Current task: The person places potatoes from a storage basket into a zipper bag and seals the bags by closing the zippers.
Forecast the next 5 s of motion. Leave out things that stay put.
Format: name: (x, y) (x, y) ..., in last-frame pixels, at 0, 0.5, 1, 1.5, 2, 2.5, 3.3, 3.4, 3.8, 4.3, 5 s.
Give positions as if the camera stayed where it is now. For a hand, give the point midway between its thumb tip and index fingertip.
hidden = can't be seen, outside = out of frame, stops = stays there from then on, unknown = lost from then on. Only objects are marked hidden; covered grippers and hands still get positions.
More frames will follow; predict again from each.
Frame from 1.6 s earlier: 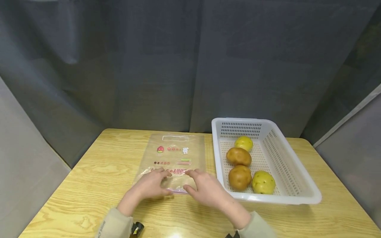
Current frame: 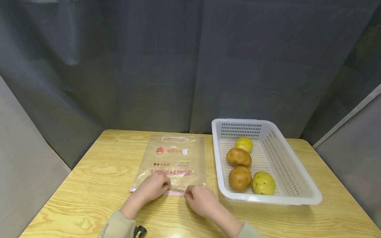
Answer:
left hand: (177, 185) (177, 180) (179, 176) (182, 176) (183, 175) (183, 173) (184, 177) (185, 177) (184, 178) (177, 174) (173, 164)
right hand: (190, 194) (191, 192) (192, 181) (194, 177) (194, 173) (195, 170) (197, 168) stops

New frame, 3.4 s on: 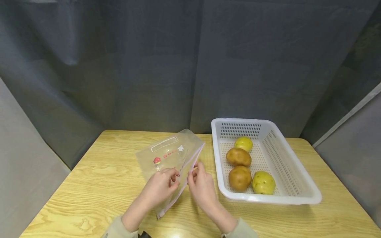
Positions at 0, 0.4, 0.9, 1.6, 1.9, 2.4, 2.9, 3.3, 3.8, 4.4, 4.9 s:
clear zipper bag with pink seal: (170, 167) (170, 167) (170, 168) (169, 168) (169, 168) (169, 167) (168, 163) (167, 164) (167, 161) (164, 156) (167, 159)
left hand: (185, 177) (183, 178) (176, 174) (172, 164) (171, 161) (169, 158) (162, 154) (166, 154) (155, 150) (147, 144) (159, 149)
right hand: (196, 168) (195, 167) (197, 167) (196, 167) (198, 169) (201, 170) (201, 168) (199, 170) (201, 169) (202, 163) (204, 158)

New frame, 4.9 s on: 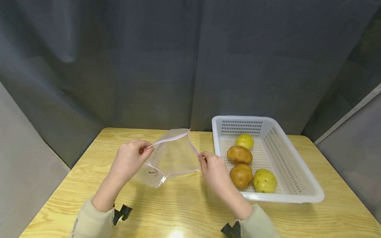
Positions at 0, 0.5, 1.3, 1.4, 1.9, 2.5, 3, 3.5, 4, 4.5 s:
left hand: (159, 147) (163, 145) (170, 142) stops
right hand: (205, 156) (205, 155) (205, 156) (205, 156) (212, 158) (239, 157) (252, 158) (260, 163) (266, 169) (266, 170)

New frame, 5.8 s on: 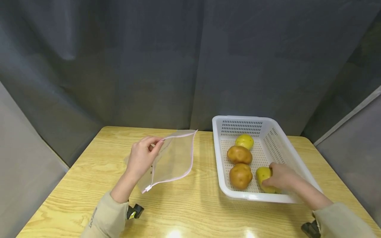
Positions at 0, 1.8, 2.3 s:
yellow potato with dark spots: (267, 180) (256, 157) (251, 154)
right hand: (269, 176) (260, 149) (254, 147)

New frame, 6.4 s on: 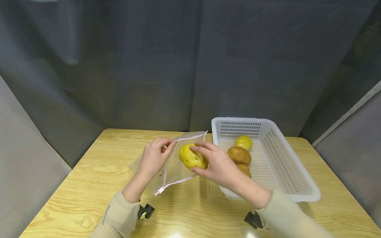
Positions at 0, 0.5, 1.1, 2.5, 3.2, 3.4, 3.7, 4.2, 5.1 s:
yellow potato with dark spots: (193, 157) (188, 162) (189, 163) (185, 167) (186, 170) (185, 170) (184, 169) (184, 172) (185, 174)
right hand: (197, 157) (192, 162) (192, 164) (190, 168) (191, 171) (190, 171) (189, 169) (187, 171) (201, 172)

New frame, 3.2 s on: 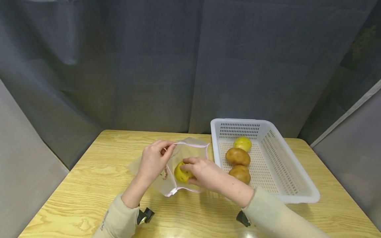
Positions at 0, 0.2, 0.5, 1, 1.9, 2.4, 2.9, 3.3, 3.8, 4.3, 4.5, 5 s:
right hand: (190, 173) (190, 172) (188, 170) (187, 172) (201, 173) (213, 167) (223, 164) (227, 163) (231, 163) (234, 164) stops

